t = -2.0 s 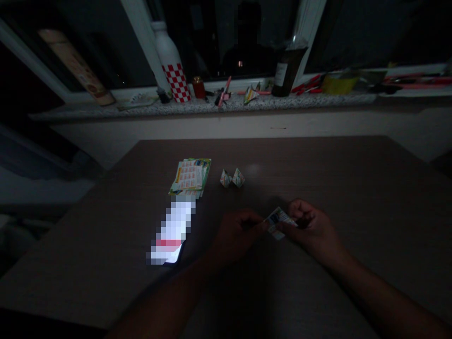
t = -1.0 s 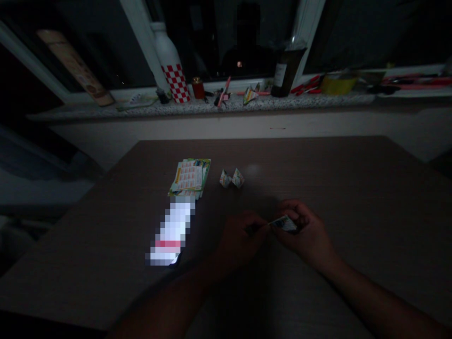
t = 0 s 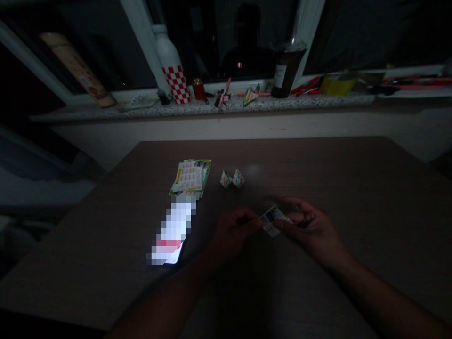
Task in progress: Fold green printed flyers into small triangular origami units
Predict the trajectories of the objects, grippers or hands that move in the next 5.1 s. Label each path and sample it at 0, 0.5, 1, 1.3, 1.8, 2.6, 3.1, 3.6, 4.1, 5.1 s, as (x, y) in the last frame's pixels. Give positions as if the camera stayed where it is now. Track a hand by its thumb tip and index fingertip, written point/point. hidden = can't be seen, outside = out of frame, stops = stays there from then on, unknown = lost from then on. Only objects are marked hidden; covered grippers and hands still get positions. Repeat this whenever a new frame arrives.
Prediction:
folded printed paper flyer: (274, 220) (279, 237) (275, 230) (271, 223) (271, 218) (269, 216) (271, 219) (270, 225) (269, 229) (271, 223)
left hand: (263, 221)/(260, 227) (273, 231)/(273, 231) (265, 238)/(271, 223) (261, 229)/(263, 222) (260, 227)/(262, 220) (261, 222)/(260, 225) (265, 223)/(256, 225) (268, 238)/(277, 220) (268, 227)/(267, 224) (264, 220)/(263, 219)
right hand: (276, 222)/(277, 203) (283, 232)/(273, 209) (283, 225)/(287, 209) (286, 228)/(284, 221) (287, 226)/(282, 221) (278, 221)/(281, 225) (278, 220)/(287, 228) (277, 221)/(286, 230) (275, 228)/(285, 234) (270, 230)/(272, 235)

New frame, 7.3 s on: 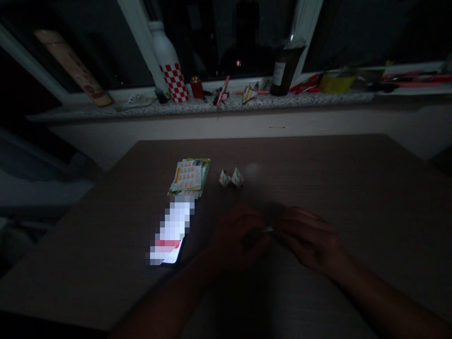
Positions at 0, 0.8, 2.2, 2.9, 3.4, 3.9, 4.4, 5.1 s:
folded printed paper flyer: (268, 229) hidden (277, 223) (269, 221) (279, 222) (282, 223) (279, 233) (283, 235)
left hand: (266, 236)/(267, 231) (266, 230)/(270, 229) (268, 227)/(268, 230) (270, 230)/(266, 217) (272, 233)/(273, 218) (283, 239)/(283, 216) (287, 237)/(284, 217) (288, 237)/(287, 220)
right hand: (280, 236)/(274, 233) (279, 234)/(272, 232) (274, 231)/(275, 221) (273, 236)/(271, 223) (277, 226)/(269, 213) (275, 223)/(274, 212) (271, 224)/(268, 205) (272, 223)/(269, 209)

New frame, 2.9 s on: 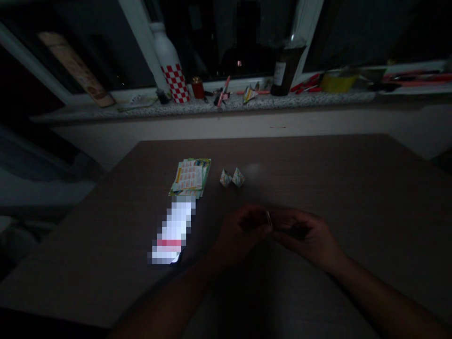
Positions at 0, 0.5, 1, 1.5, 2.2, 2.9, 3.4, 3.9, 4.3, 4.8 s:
folded printed paper flyer: (269, 220) (279, 221) (282, 222) (280, 233) (283, 234) (267, 212) (269, 217) (268, 217) (271, 220) (273, 221)
left hand: (271, 229)/(267, 216) (273, 232)/(274, 218) (283, 239)/(284, 215) (288, 236)/(285, 217) (288, 236)/(288, 219) (267, 221)/(264, 211) (266, 220)/(264, 215) (263, 214)/(262, 216) (265, 216)/(265, 220) (267, 219)/(267, 218)
right hand: (274, 235)/(271, 223) (278, 225)/(270, 213) (276, 222)/(275, 211) (272, 223)/(268, 205) (272, 222)/(270, 209) (275, 221)/(273, 213) (276, 223)/(274, 217) (273, 228)/(269, 225) (276, 225)/(272, 229) (277, 228)/(275, 226)

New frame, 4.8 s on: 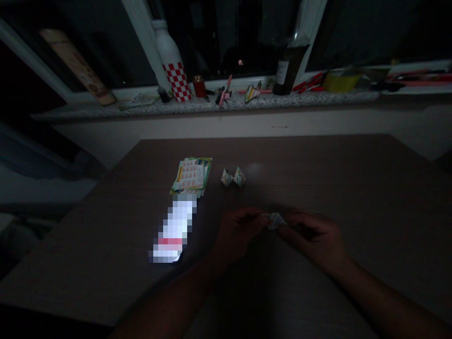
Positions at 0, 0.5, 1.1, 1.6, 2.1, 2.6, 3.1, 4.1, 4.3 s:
folded printed paper flyer: (275, 220) (276, 220) (279, 229) (279, 232) (279, 235) (279, 237) (283, 247) (272, 235) (270, 228)
left hand: (269, 219)/(268, 218) (273, 225)/(272, 223) (274, 235)/(274, 235) (264, 236)/(278, 232) (267, 239)/(276, 239) (269, 240)/(277, 240) (280, 247)/(270, 252) (274, 229)/(265, 235) (272, 223)/(263, 228)
right hand: (279, 228)/(277, 226) (285, 226)/(285, 226) (285, 234)/(280, 238) (285, 240)/(280, 230) (285, 242)/(278, 237) (285, 241)/(280, 240) (284, 233)/(290, 247) (280, 234)/(290, 249) (277, 240)/(288, 253)

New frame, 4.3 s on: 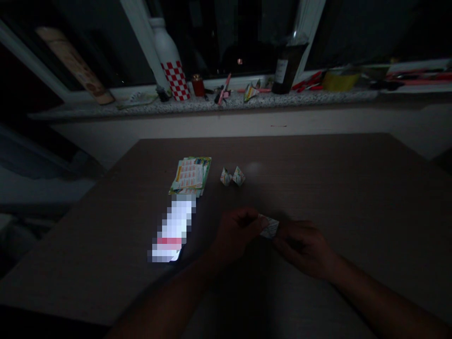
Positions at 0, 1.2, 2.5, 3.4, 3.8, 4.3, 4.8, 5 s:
folded printed paper flyer: (269, 227) (280, 247) (279, 237) (281, 238) (280, 234) (272, 223) (275, 236) (276, 236)
left hand: (270, 222)/(262, 227) (284, 243)/(276, 246) (283, 238)/(277, 244) (280, 238)/(279, 243) (276, 232)/(275, 240) (270, 224)/(271, 226) (272, 231)/(273, 234) (270, 230)/(271, 233)
right hand: (276, 239)/(287, 252) (282, 231)/(292, 251) (288, 228)/(289, 245) (287, 228)/(292, 245) (287, 223)/(292, 242) (280, 225)/(275, 227) (277, 232)/(278, 240) (279, 230)/(277, 239)

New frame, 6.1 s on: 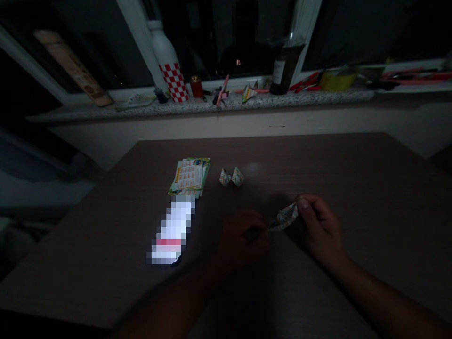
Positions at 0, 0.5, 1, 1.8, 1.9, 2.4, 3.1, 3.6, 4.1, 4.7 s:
folded printed paper flyer: (285, 218) (290, 229) (287, 234) (282, 234) (282, 229) (275, 229) (275, 234) (276, 237) (260, 236) (272, 229)
left hand: (266, 234)/(267, 234) (286, 257)/(287, 244) (286, 249)/(288, 254) (283, 240)/(280, 243) (280, 234)/(277, 238) (276, 230)/(270, 237) (275, 232)/(269, 241) (277, 235)/(269, 240) (267, 226)/(264, 238) (268, 233)/(273, 231)
right hand: (300, 203)/(294, 207) (297, 209)/(292, 209) (291, 218)/(284, 218) (286, 217)/(282, 216) (285, 218)/(281, 216) (276, 229)/(284, 246) (276, 227)/(282, 247) (280, 224)/(284, 245) (280, 233)/(274, 228) (279, 234)/(275, 232)

